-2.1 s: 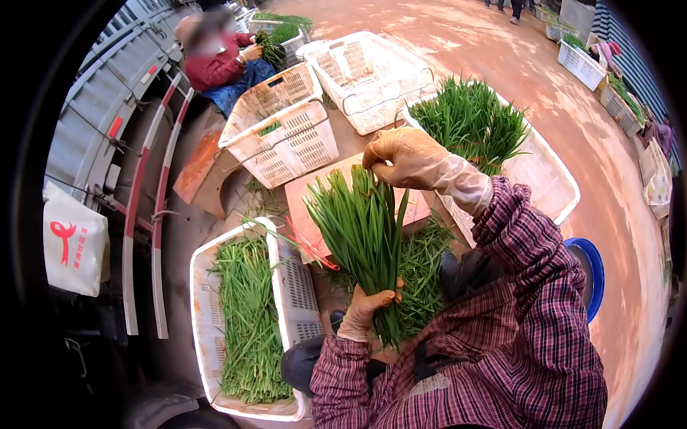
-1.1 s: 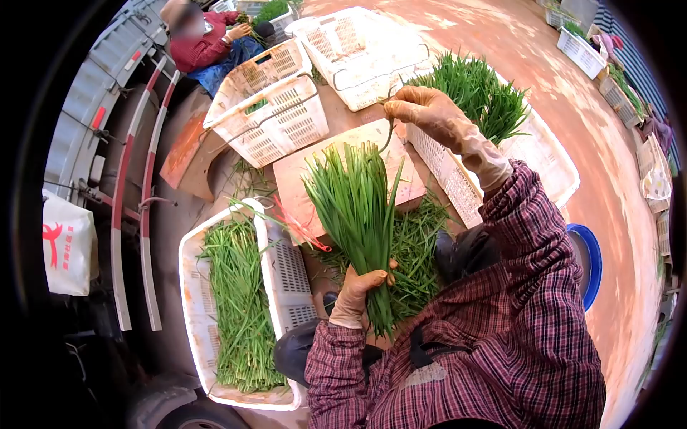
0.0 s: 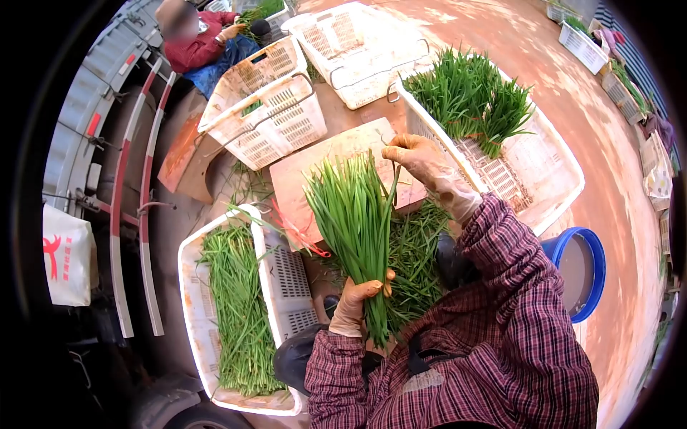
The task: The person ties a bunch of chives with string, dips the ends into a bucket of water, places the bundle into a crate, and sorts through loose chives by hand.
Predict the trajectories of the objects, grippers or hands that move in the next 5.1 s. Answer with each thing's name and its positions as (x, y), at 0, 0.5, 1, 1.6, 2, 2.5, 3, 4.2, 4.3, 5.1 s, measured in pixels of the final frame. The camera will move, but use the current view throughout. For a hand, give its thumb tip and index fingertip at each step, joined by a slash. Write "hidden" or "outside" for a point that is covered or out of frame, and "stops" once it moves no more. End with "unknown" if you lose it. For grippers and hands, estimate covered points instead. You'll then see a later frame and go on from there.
bunch of green chives: (360, 236) (350, 256) (330, 294) (345, 284) (346, 282) (338, 291) (339, 287) (329, 277) (331, 275) (385, 242)
left hand: (377, 285)/(386, 271) (351, 287)/(368, 279) (332, 348)/(354, 342) (339, 342)/(359, 342) (339, 341)/(356, 343) (327, 346)/(350, 346) (333, 341)/(350, 343) (325, 307)/(345, 303) (329, 306)/(351, 300) (363, 297)/(355, 268)
right hand: (385, 152)/(386, 154) (395, 183)/(394, 189) (366, 257)/(346, 232) (348, 198)/(339, 193) (360, 194)/(365, 187) (377, 194)/(375, 186) (353, 227)/(343, 209) (382, 250)/(386, 263) (367, 271)/(360, 294) (441, 176)/(399, 175)

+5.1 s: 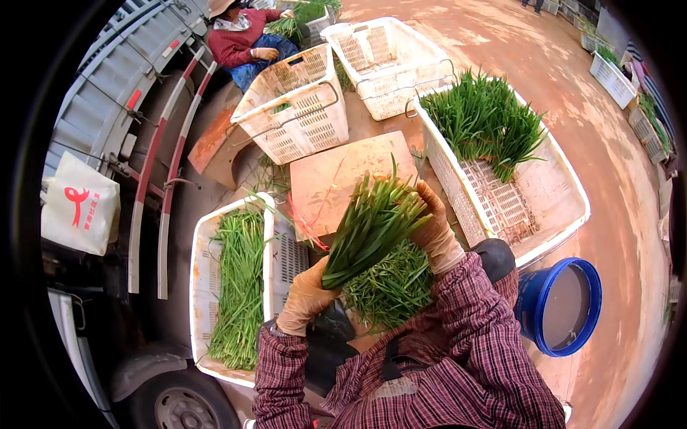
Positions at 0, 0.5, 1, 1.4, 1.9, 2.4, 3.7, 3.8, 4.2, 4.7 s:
bunch of green chives: (367, 236) (330, 256) (311, 257) (315, 258) (327, 258) (339, 265) (321, 234) (310, 228) (321, 225) (335, 224)
left hand: (343, 284)/(341, 257) (284, 270)/(301, 240) (280, 266)/(294, 238) (280, 269)/(291, 239) (302, 268)/(312, 235) (307, 273)/(323, 246) (304, 271)/(301, 250) (314, 270)/(312, 254) (327, 264)/(324, 249) (336, 267)/(332, 244)
right hand: (421, 183)/(385, 179) (428, 169)/(408, 176) (338, 246)/(343, 231) (364, 224)/(368, 217) (355, 249)/(358, 239) (356, 250)/(359, 240) (417, 231)/(417, 220) (410, 242)/(409, 224) (381, 196)/(384, 180) (350, 172)/(353, 158)

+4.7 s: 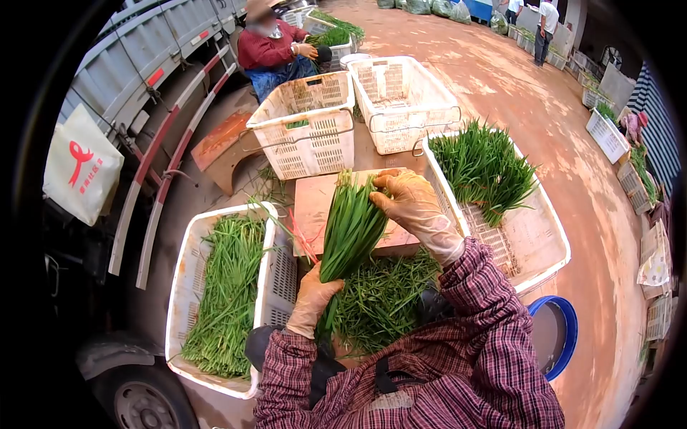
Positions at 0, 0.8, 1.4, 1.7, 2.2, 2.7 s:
bunch of green chives: (346, 241) (365, 247) (372, 264) (377, 266) (367, 258) (331, 249)
left hand: (342, 282)/(340, 261) (350, 287)/(347, 265) (353, 295)/(353, 272) (356, 297)/(357, 276) (349, 295)/(350, 273) (337, 277)/(336, 269)
right hand: (377, 194)/(379, 183) (381, 209)/(378, 185) (400, 216)/(399, 208) (401, 218)/(401, 213) (433, 179)/(434, 182) (432, 240)/(433, 246)

